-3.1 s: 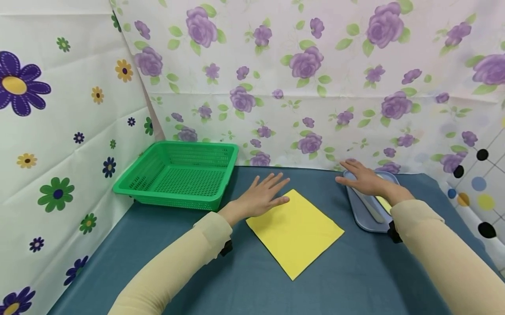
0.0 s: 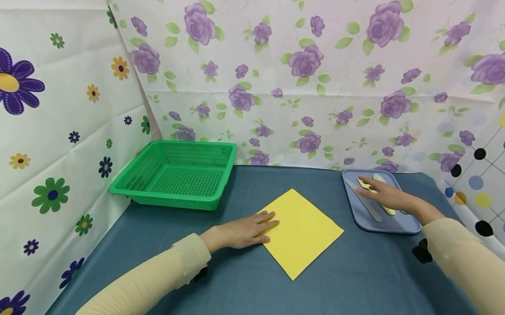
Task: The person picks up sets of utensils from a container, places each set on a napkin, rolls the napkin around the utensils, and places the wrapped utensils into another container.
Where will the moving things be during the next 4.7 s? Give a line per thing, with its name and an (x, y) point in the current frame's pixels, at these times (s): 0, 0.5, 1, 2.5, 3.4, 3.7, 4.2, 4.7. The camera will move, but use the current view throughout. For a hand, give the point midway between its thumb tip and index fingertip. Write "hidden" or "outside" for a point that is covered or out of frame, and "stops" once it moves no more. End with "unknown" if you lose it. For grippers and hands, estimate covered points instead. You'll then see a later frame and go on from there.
right hand: (352, 183) (358, 181) (358, 184) (359, 196) unknown

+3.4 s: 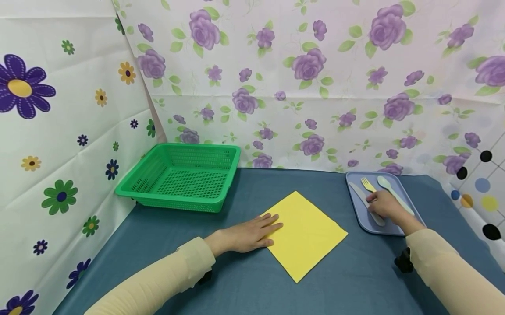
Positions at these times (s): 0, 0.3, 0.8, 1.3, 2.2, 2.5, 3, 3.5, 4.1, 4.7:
pale gray plastic knife: (367, 203) (367, 203) (367, 204) (367, 204) (366, 197) (364, 195) (356, 193) (352, 192) (345, 192) (338, 194)

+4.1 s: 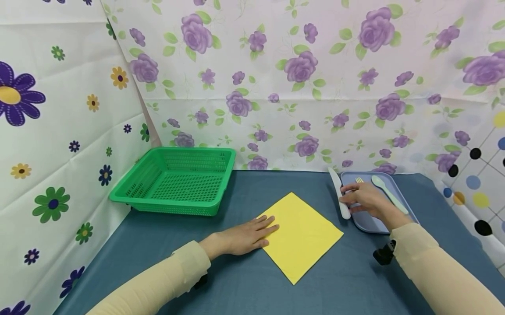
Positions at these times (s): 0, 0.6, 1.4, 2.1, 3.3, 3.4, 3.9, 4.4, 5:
pale gray plastic knife: (339, 192) (332, 194) (325, 195) (318, 195) (305, 198) (304, 198) (297, 201) (292, 204) (287, 206)
right hand: (333, 193) (326, 195) (319, 195) (313, 196) (301, 199) (300, 199) (293, 202) (287, 204) (282, 206)

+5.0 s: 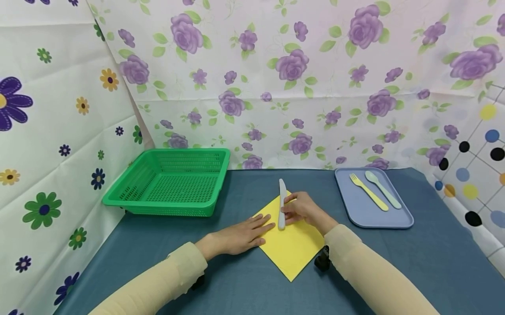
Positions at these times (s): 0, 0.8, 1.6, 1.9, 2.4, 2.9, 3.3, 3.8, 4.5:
right hand: (278, 204) (276, 207) (276, 209) (276, 208) (276, 209) (278, 205) (281, 201) (291, 197) (309, 193)

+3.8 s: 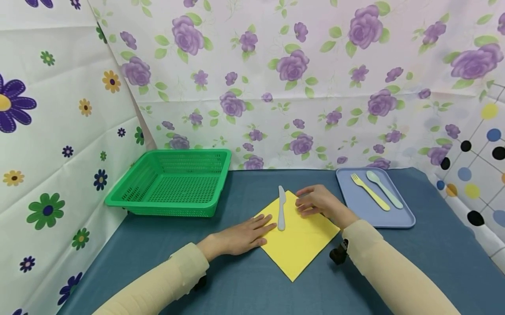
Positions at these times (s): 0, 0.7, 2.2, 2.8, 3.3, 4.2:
right hand: (292, 197) (310, 193) (344, 184) (352, 182) (357, 181) (364, 181)

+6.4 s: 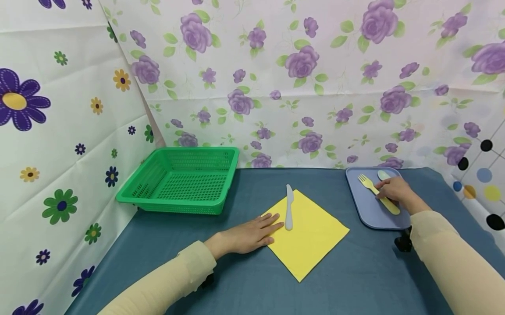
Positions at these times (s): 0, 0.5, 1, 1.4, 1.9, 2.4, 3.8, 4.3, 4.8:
yellow plastic fork: (379, 194) (377, 194) (376, 192) (373, 190) (367, 189) (362, 188) (345, 190) (334, 192) (323, 194)
right hand: (371, 190) (370, 191) (368, 188) (365, 186) (359, 184) (354, 183) (337, 185) (326, 188) (316, 189)

